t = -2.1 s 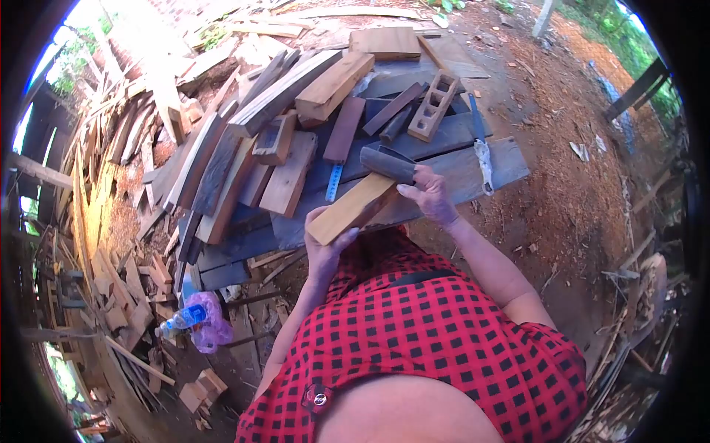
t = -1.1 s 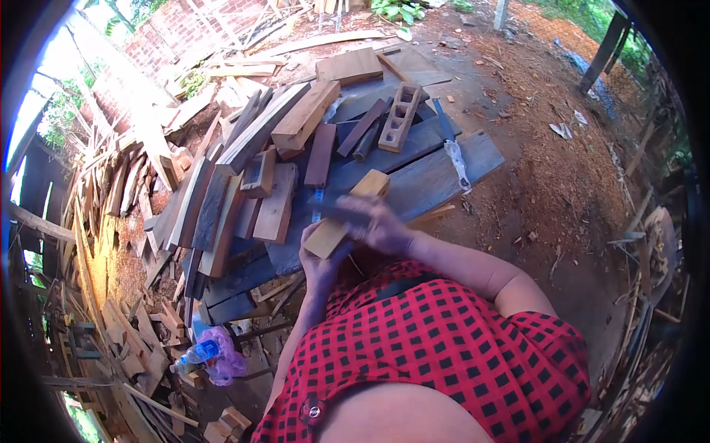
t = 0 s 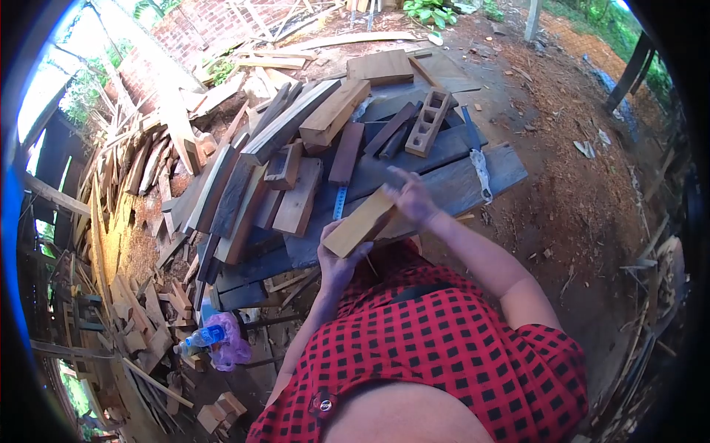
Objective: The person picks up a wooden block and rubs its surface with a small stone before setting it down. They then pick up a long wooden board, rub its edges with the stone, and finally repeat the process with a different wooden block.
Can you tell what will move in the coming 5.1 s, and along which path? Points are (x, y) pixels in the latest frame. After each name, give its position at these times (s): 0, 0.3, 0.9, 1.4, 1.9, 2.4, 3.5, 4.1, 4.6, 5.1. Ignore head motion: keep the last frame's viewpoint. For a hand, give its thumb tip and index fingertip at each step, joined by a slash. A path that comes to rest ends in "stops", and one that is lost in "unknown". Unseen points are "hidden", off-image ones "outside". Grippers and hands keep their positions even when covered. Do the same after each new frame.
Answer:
light wooden block with holes: (362, 220) (370, 211) (374, 209) (364, 215) (369, 214) (374, 220) (376, 215) (376, 220) (373, 224) (369, 206)
small dark gray sanding stone: (384, 173) (341, 225) (334, 241) (399, 161) (399, 172) (404, 172) (349, 220) (371, 210) (399, 183) (350, 245)
left hand: (369, 243)/(349, 222) (365, 241)/(349, 222) (367, 242)/(349, 223) (349, 237)/(341, 223) (358, 239)/(336, 209) (367, 249)/(342, 215) (364, 249)/(343, 216) (363, 251)/(341, 218) (367, 251)/(341, 218) (354, 249)/(337, 228)
right hand: (379, 194)/(381, 182) (350, 234)/(346, 213) (351, 245)/(341, 225) (399, 176)/(403, 169) (399, 185)/(402, 178) (401, 193)/(404, 190) (359, 227)/(353, 209) (382, 212)/(384, 196) (401, 195)/(403, 183) (364, 246)/(358, 221)

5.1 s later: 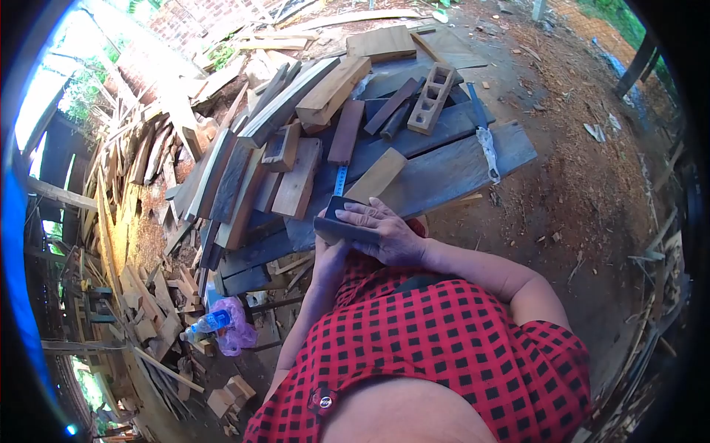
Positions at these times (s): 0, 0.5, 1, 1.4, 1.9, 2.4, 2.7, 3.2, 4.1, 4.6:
light wooden block with holes: (368, 187) (367, 186) (336, 184) (341, 186) (339, 189) (346, 187) (362, 184) (363, 186) (358, 200) (352, 206)
small dark gray sanding stone: (347, 228) (350, 230) (367, 153) (374, 144) (372, 143) (398, 131) (328, 228) (339, 223) (409, 160) (412, 156)
left hand: (353, 232)/(335, 210) (357, 229)/(338, 215) (323, 205)/(331, 203) (303, 205)/(326, 205) (310, 210)/(329, 209) (333, 217)/(323, 200) (353, 228)/(336, 205) (356, 231)/(333, 205) (322, 223)/(328, 215) (323, 226)/(327, 219)
right hand: (362, 229)/(355, 203) (364, 226)/(353, 202) (366, 171)/(370, 150) (372, 165)/(374, 145) (369, 167)/(368, 153) (396, 154)/(398, 139) (347, 230)/(337, 201) (354, 224)/(344, 198) (410, 178)/(412, 161) (409, 178)/(419, 170)

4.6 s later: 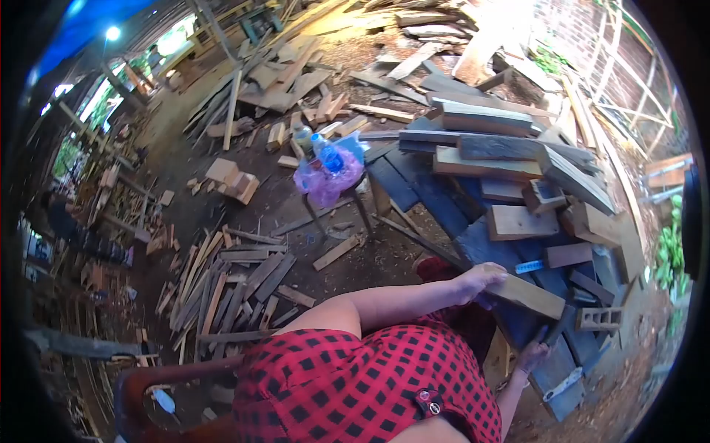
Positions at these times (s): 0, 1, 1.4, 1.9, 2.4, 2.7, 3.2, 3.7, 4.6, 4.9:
small dark gray sanding stone: (560, 324) (560, 325) (558, 325) (561, 324) (561, 324) (561, 325) (560, 324) (567, 309) (524, 294) (552, 291)
left hand: (504, 274)/(505, 271) (503, 277)/(504, 273) (504, 276)/(505, 273) (502, 280)/(504, 275) (502, 280)/(504, 275) (502, 281)/(504, 275) (500, 283)/(504, 277) (504, 303)/(513, 271) (500, 309)/(511, 272) (500, 310)/(511, 271)
right hand: (543, 328)/(548, 333) (544, 326)/(541, 339) (546, 325)/(549, 328) (546, 331)/(551, 328) (545, 327)/(545, 334) (547, 328)/(542, 340) (545, 328)/(546, 335) (549, 330)/(561, 321) (517, 307)/(533, 293) (540, 298)/(542, 293)

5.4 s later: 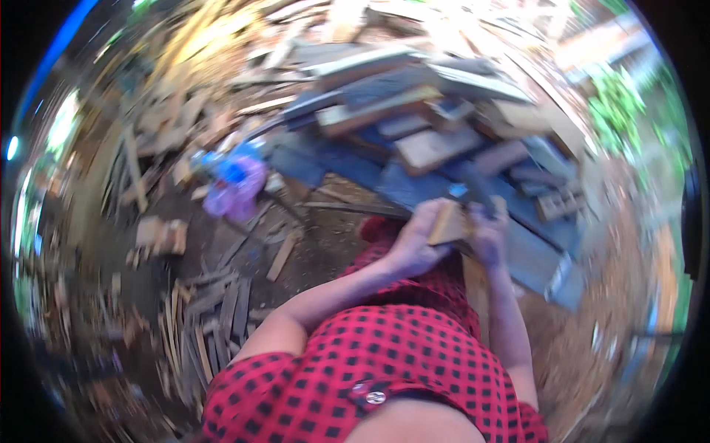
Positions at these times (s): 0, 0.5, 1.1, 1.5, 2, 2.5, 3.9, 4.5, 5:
light wooden block with holes: (449, 225) (460, 223) (468, 219) (462, 198) (568, 156) (582, 162) (565, 158) stops
small dark gray sanding stone: (478, 190) (493, 202) (517, 214) (548, 234) (540, 231) (543, 231) (497, 225) (467, 214) (458, 229)
left hand: (452, 243)/(447, 202) (453, 243)/(451, 203) (451, 239)/(450, 197) (443, 185)/(444, 179) (567, 129)/(563, 131) (586, 146)/(580, 147) (487, 232)/(485, 208) (466, 210)/(460, 210) (455, 206)/(447, 203)
right hand: (475, 211)/(474, 202) (492, 214)/(497, 204) (504, 228)/(510, 217) (536, 245)/(541, 235) (534, 243)/(544, 230) (537, 242)/(544, 230) (503, 239)/(502, 227) (495, 246)/(502, 233) (461, 254)/(471, 220)

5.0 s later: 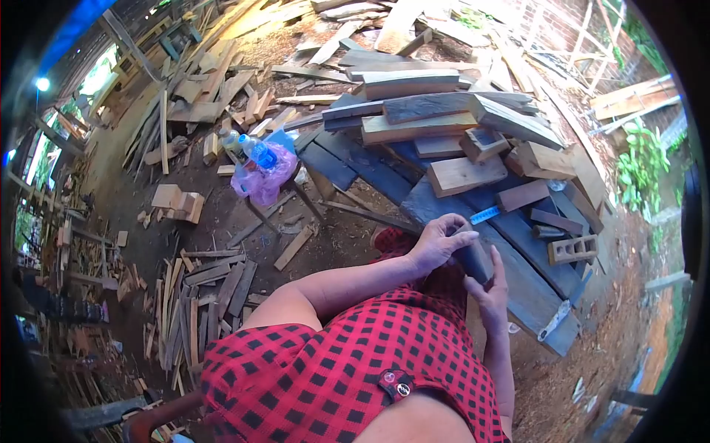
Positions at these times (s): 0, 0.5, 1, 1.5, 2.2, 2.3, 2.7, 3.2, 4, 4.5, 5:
small dark gray sanding stone: (472, 257) (478, 245) (532, 266) (522, 276) (523, 273) (523, 273) (524, 274) (523, 277) (595, 305) (474, 176) (396, 160)
long dark wooden board: (355, 111) (355, 111) (355, 111) (427, 98) (428, 53) (431, 51) (438, 51) outside (495, 201) (448, 178) (466, 196)
left hand: (473, 235)/(467, 231) (477, 230)/(467, 209) (354, 118)/(337, 98) (343, 112)/(335, 99) (351, 23)/(340, 6) (355, 11)/outside outside/(358, 1) outside (293, 53)/(350, 60) (281, 96)/(333, 69) (279, 117)/(327, 70)
right hand: (469, 280)/(485, 251) (485, 252)/(477, 231) (518, 275)/(530, 266) (511, 279)/(528, 268) (511, 280)/(529, 268) (512, 280)/(529, 268) (513, 279)/(530, 268) (511, 279)/(532, 270) (590, 302)/(589, 299) (453, 197)/(479, 165) (402, 189)/(400, 143)

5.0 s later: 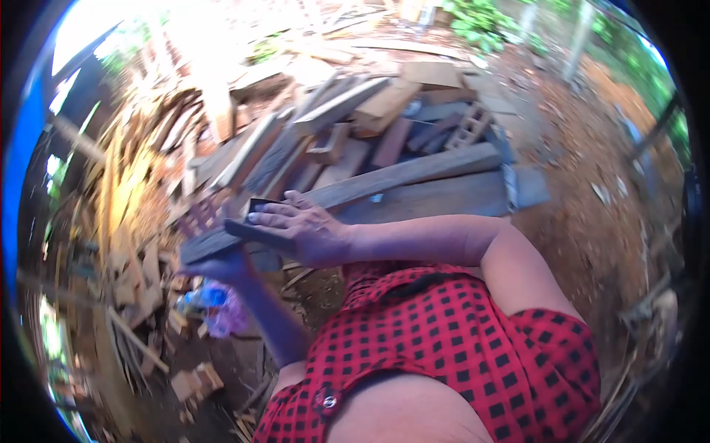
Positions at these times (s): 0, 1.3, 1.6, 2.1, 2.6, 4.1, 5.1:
small dark gray sanding stone: (259, 231) (331, 190) (489, 141) (387, 159) (226, 240) (436, 147) (468, 138)
long dark wooden board: (349, 190) (351, 192) (355, 187) (344, 187) (323, 197) (350, 188) (349, 193)
left hand: (182, 270)/(181, 216) (176, 277)/(185, 217) (176, 272)/(191, 220) (176, 258)/(187, 238) (186, 272)/(192, 233) (183, 248)/(207, 232) (190, 270)/(206, 232)
right hand: (281, 242)/(250, 221) (341, 209)/(326, 181) (482, 148)/(487, 147) (384, 180)/(388, 151) (245, 257)/(220, 233) (423, 165)/(431, 149) (463, 151)/(466, 142)

